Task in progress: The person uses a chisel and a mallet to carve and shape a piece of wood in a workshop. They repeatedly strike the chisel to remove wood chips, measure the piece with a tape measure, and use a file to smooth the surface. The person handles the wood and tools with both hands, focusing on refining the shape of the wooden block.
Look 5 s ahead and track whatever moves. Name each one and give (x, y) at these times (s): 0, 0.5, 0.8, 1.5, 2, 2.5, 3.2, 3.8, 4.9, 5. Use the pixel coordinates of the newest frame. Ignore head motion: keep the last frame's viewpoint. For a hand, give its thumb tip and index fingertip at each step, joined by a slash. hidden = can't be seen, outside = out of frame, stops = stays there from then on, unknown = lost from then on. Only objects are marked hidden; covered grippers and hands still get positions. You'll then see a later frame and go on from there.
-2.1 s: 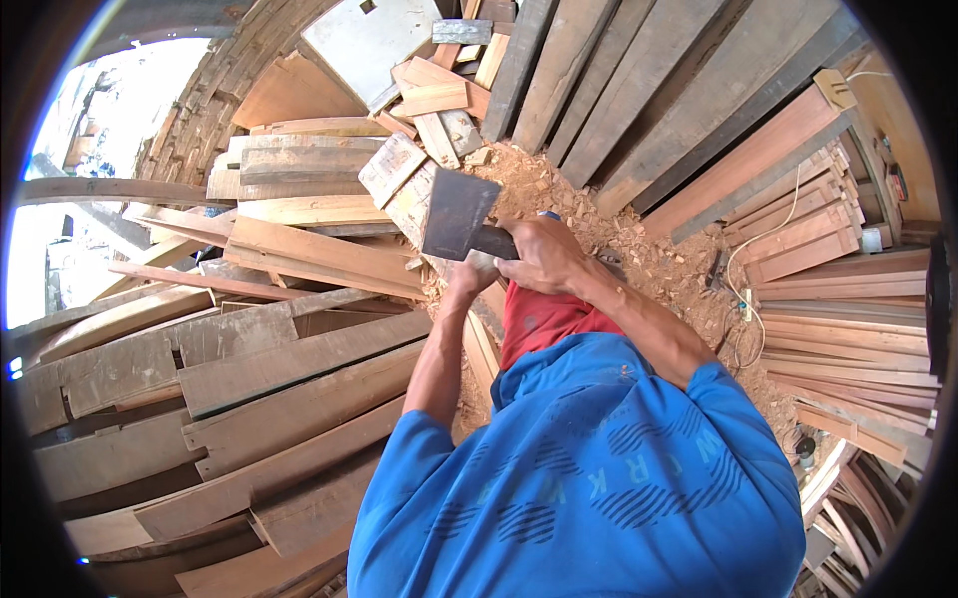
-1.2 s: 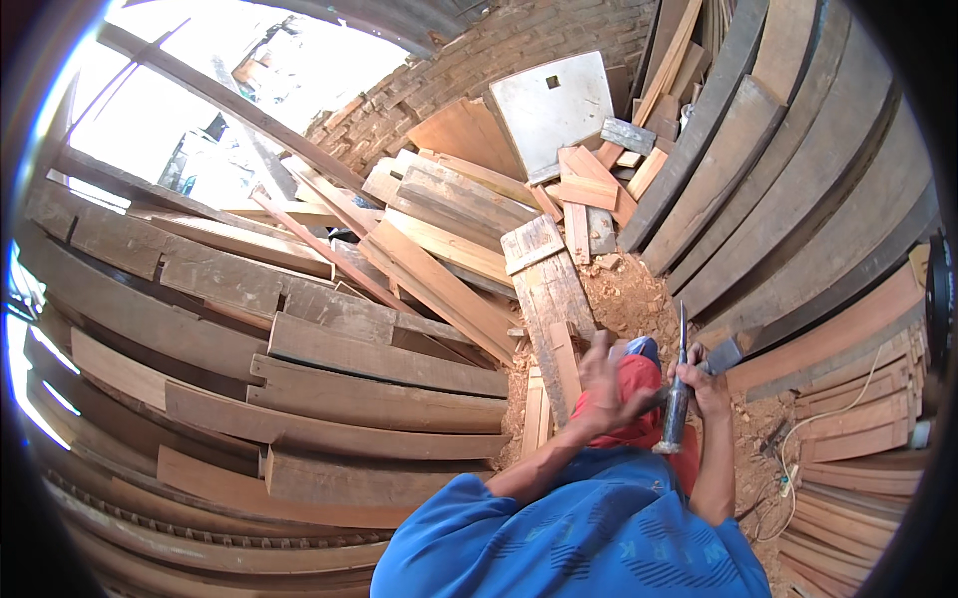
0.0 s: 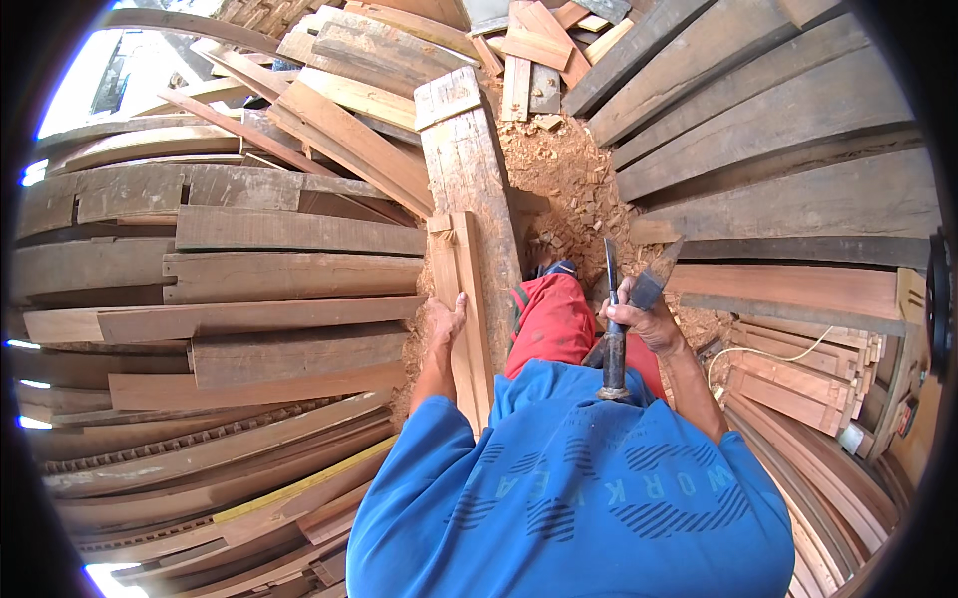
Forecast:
dark metal hatchet used as a mallet: (644, 296) (630, 292) (603, 302) (557, 310) (554, 283) (549, 303) (569, 318) (527, 551) (510, 314) (454, 246)
chisel with a worn pale butt: (615, 332) (592, 330) (567, 335) (523, 338) (523, 323) (421, 249) (417, 212) (428, 221) (443, 243) (447, 242)
long grooved wooden workpiece with a tenon: (464, 321) (482, 290) (472, 280) stops
left hand: (465, 295)/(437, 301) (493, 317)/(472, 328) (479, 310)/(460, 319) (491, 269)/(483, 236) (511, 321)/(507, 275) (446, 241)/(448, 232) (439, 214)/(431, 206) (454, 216)/(443, 220) (471, 239)/(462, 243) (471, 236)/(467, 232)
right hand: (612, 311)/(624, 304) (593, 309)/(605, 301) (570, 313)/(581, 305) (525, 320)/(530, 314) (524, 300)/(527, 293) (527, 306)/(534, 299) (522, 340)/(539, 335) (492, 470)/(521, 490) (420, 295)/(424, 299) (474, 279)/(483, 258)

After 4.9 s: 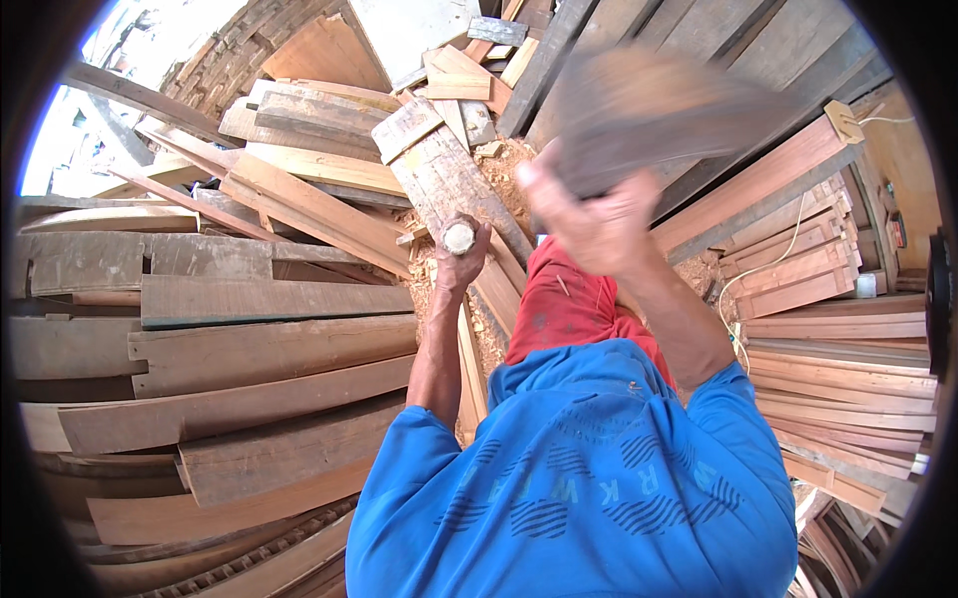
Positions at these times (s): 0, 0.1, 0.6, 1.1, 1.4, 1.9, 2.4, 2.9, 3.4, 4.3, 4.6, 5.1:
dark metal hatchet used as a mallet: (644, 132) (495, 203) (567, 223) (582, 207) (618, 173) (685, 139) (636, 151) (680, 132) (712, 128) (583, 175) (628, 156) (611, 169)
chisel with a worn pale butt: (460, 241) (462, 240) (474, 212) (448, 214) (506, 184) (529, 183) (537, 194) (538, 185) (537, 187) (538, 189) (534, 196) (532, 205)
left hand: (488, 226)/(480, 234) (486, 225)/(480, 223) (500, 212)/(495, 205) (469, 218)/(458, 206) (534, 176)/(521, 177) (554, 183)/(541, 181) (559, 200)/(549, 187) (565, 186)/(552, 183) (561, 188)/(549, 188) (566, 197)/(562, 182) (556, 204)/(547, 194) (552, 215)/(545, 199)
right hand: (532, 177)/(537, 182) (527, 230)/(529, 205) (535, 261)/(538, 253) (546, 239)/(554, 239) (579, 207)/(587, 204) (647, 157)/(655, 157) (601, 172)/(614, 176) (642, 152)/(653, 155) (670, 139)/(679, 145) (587, 210)/(598, 205) (601, 180)/(611, 189) (592, 202)/(602, 206)

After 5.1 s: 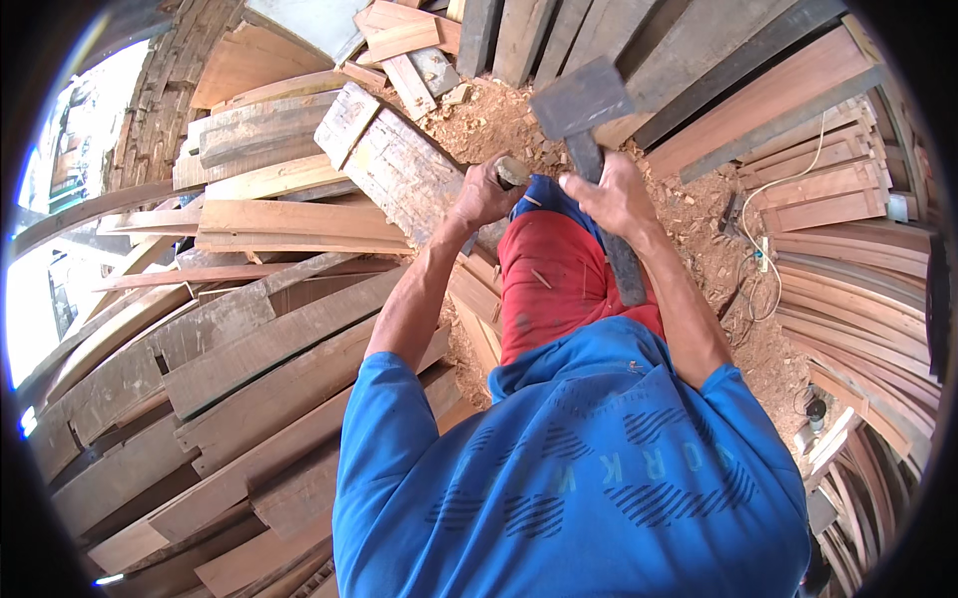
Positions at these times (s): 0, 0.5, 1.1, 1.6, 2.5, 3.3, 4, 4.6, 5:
dark metal hatchet used as a mallet: (585, 129) (543, 193) (663, 102) (567, 116) (519, 174) (466, 208) (499, 285) (662, 270) (658, 254)
chisel with a worn pale butt: (503, 181) (461, 220) (473, 185) (483, 185) (451, 263) (389, 281) (386, 296) (619, 313) (618, 304)
left hand: (528, 188)/(517, 168) (485, 221)/(470, 201) (501, 175)/(486, 174) (508, 190)/(500, 179) (478, 241)/(471, 225) (398, 254)/(393, 255) (388, 264)/(375, 264) (519, 245)/(481, 207) (511, 239)/(488, 212)
right hand: (567, 178)/(582, 175) (549, 243)/(560, 223) (616, 152)/(632, 153) (551, 172)/(568, 164) (489, 232)/(503, 214) (432, 287)/(445, 253) (471, 330)/(462, 302) (615, 297)/(619, 269) (607, 296)/(613, 283)

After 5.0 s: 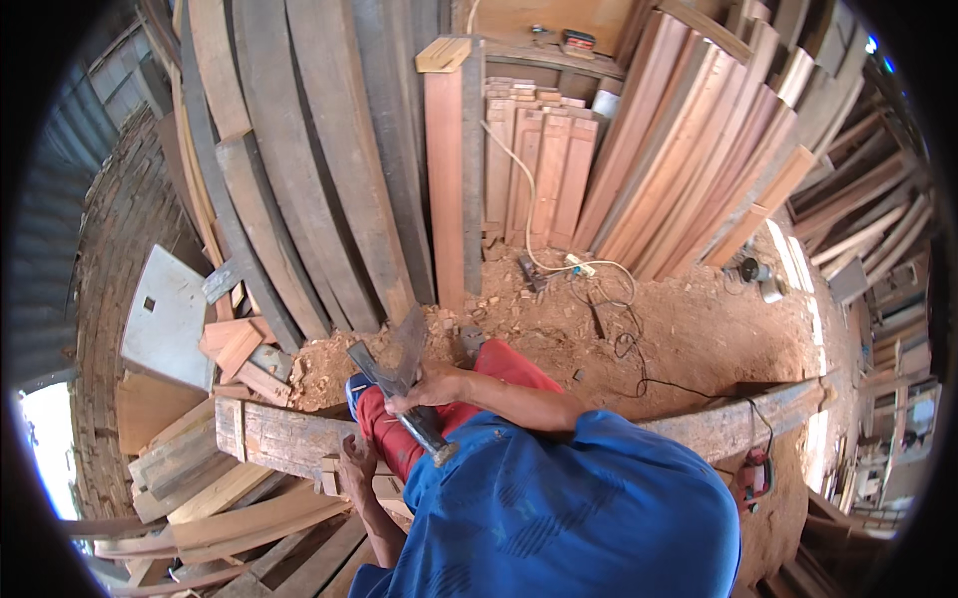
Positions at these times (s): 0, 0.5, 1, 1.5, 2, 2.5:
dark metal hatchet used as a mallet: (398, 362) (405, 293) (470, 313) (466, 323) (484, 333) (496, 313)
chisel with a worn pale butt: (407, 410) (413, 327) hidden hidden hidden hidden
long grooved wooden workpiece with a tenon: (383, 490) (389, 509) (444, 485) (456, 471) (443, 484) (400, 474)
left hand: (370, 437)/(348, 432) (403, 507)/(393, 528) (436, 493)/(432, 511) (555, 485)/(548, 512) (560, 478)/(523, 505) (522, 475)/(495, 499)
right hand: (390, 411)/(394, 402) (407, 326)/(399, 321) (495, 303)/(484, 300) (488, 311)/(481, 308) (509, 319)/(501, 314) (523, 318)/(515, 304)

